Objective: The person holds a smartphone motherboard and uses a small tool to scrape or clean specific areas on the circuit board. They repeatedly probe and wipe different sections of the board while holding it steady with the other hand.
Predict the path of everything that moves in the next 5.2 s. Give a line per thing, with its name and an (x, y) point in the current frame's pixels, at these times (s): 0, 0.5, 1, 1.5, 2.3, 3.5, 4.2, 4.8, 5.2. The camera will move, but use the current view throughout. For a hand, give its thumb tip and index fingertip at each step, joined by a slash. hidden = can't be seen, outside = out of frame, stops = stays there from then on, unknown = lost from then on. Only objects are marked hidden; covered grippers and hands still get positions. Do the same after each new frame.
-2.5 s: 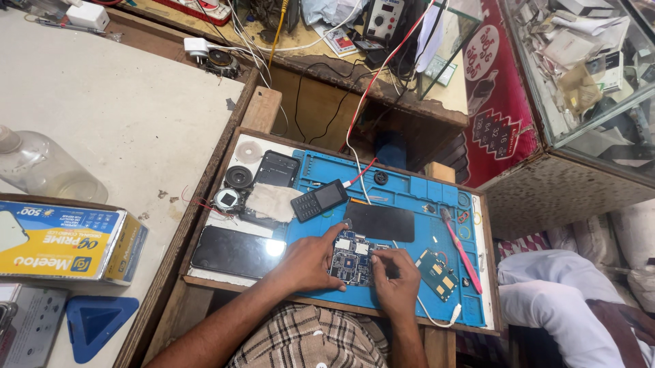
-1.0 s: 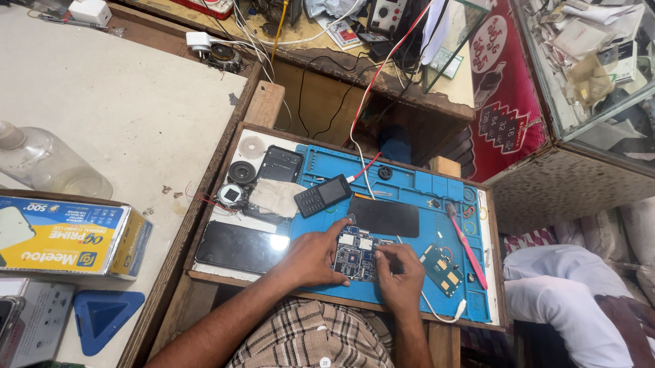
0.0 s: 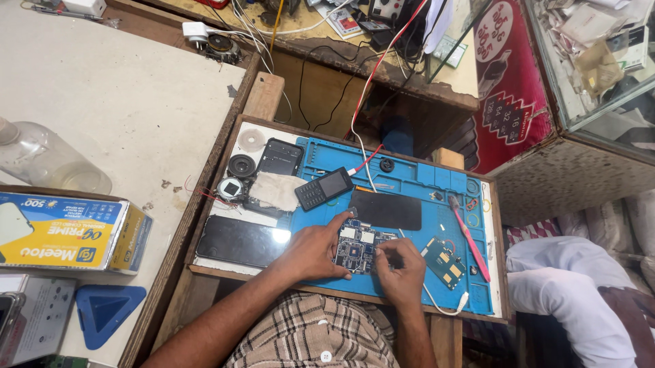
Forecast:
right hand: (379, 251)/(380, 247) (375, 255)/(376, 250) (373, 267)/(371, 260) (369, 265)/(367, 258) (367, 262)/(366, 255) (372, 263)/(369, 256) (370, 266)/(368, 259) (372, 268)/(372, 262) (369, 263)/(367, 256)

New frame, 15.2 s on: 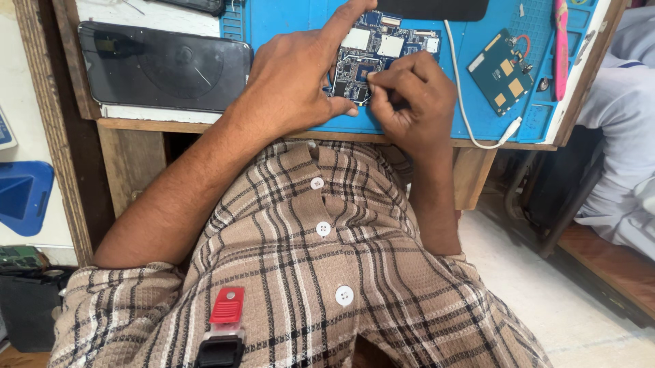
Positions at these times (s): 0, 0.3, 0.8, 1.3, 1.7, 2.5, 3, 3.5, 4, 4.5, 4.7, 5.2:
small metal scraping blade: hidden hidden hidden hidden hidden (406, 66) (400, 69) (397, 71) (385, 70) (384, 72) (386, 74) (380, 72)
right hand: (375, 84)/(375, 76) (376, 81)/(375, 75) (375, 84)/(375, 76) (373, 84)/(372, 78) (373, 82)/(374, 76) (417, 68)/(419, 60) (405, 74)/(416, 71) (402, 78)/(421, 71) (394, 71)/(406, 69) (392, 74)/(402, 74) (392, 75)/(404, 77) (388, 75)/(398, 77)

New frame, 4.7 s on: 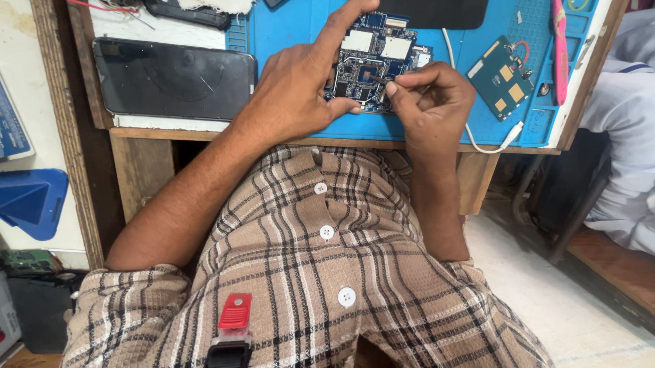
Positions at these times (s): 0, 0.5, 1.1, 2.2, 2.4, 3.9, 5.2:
left hand: (362, 111)/outside (360, 110)/outside (356, 115)/outside (356, 114)/outside (358, 115)/outside (355, 116)/(358, 2) (353, 115)/(356, 8)
right hand: (392, 82)/(404, 83) (388, 82)/(398, 84) (399, 85)/(409, 77) (402, 81)/(410, 75) (403, 81)/(411, 75) (389, 82)/(387, 75) (370, 93)/(372, 84)

